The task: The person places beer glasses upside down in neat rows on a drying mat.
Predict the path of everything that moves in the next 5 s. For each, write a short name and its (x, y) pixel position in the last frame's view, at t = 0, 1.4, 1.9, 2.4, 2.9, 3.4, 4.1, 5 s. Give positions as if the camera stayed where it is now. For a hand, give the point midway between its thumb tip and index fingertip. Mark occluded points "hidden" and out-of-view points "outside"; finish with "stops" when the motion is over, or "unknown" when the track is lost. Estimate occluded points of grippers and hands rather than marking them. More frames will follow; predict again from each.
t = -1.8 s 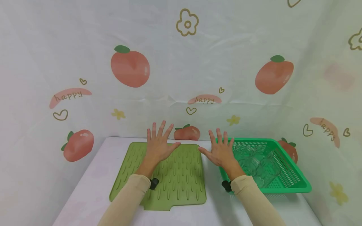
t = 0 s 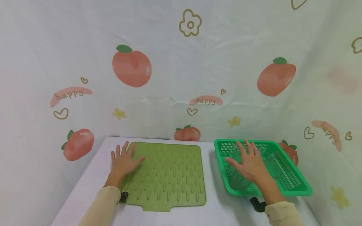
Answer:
clear glass beer mug: (239, 178) (239, 178) (240, 176) (240, 174) (241, 166) (231, 153) (212, 145) (180, 148)
left hand: (137, 150) (130, 162) (130, 162) unknown
right hand: (232, 151) (236, 167) (236, 169) (236, 168) (239, 157) (236, 146) (222, 141) (189, 145)

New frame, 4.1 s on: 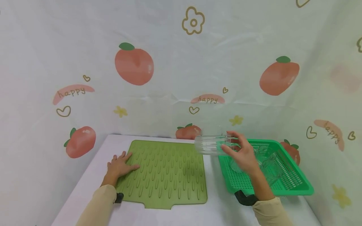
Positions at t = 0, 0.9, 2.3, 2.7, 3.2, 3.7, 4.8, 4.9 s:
clear glass beer mug: (214, 144) (182, 147) (155, 146) (155, 146) (150, 146) (147, 147) stops
right hand: (224, 140) (190, 143) (163, 144) (162, 143) (158, 144) (157, 144) (146, 153) (146, 153)

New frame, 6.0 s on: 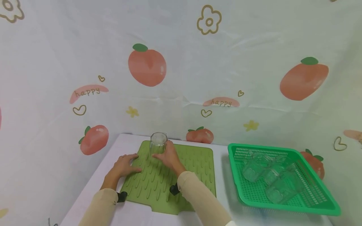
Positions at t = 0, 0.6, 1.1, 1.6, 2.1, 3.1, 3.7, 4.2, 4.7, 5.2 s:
right hand: (155, 148) (152, 147) (152, 147) (154, 145) (162, 143) (191, 146) (211, 147) (231, 147) (245, 151) (250, 158)

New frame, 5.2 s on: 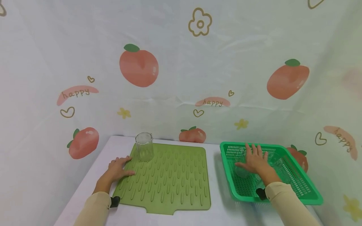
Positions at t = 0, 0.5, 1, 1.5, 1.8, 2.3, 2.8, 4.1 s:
clear glass beer mug: (245, 167) (245, 166) (242, 163) (242, 163) (241, 159) (239, 152) (232, 147) (197, 147)
right hand: (241, 155) (241, 157) (236, 158) (238, 161) (241, 158) (244, 149) (240, 144) (207, 145)

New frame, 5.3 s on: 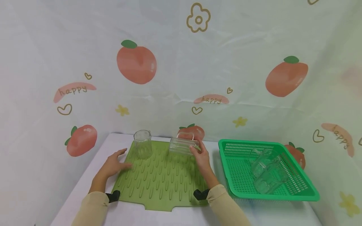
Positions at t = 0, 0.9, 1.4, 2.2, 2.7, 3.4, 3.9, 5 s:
clear glass beer mug: (184, 146) (182, 147) (181, 146) (180, 148) (179, 147) (177, 149) (186, 143) (184, 146)
left hand: (127, 158) (152, 137) (169, 143) (170, 148) (171, 147) (173, 147) (161, 136) (127, 141)
right hand: (193, 143) (191, 144) (189, 144) (189, 145) (183, 148) (178, 152) (182, 148) (180, 149)

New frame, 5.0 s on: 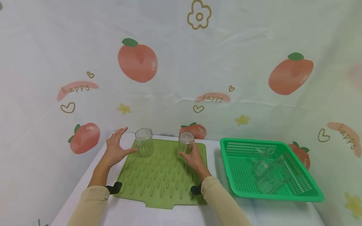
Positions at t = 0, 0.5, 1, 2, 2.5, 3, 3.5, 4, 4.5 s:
left hand: (128, 139) (129, 148) (130, 156) (133, 159) stops
right hand: (182, 148) (181, 146) (180, 148) (181, 149) (188, 145) (193, 142) (201, 138) (220, 135) (239, 138)

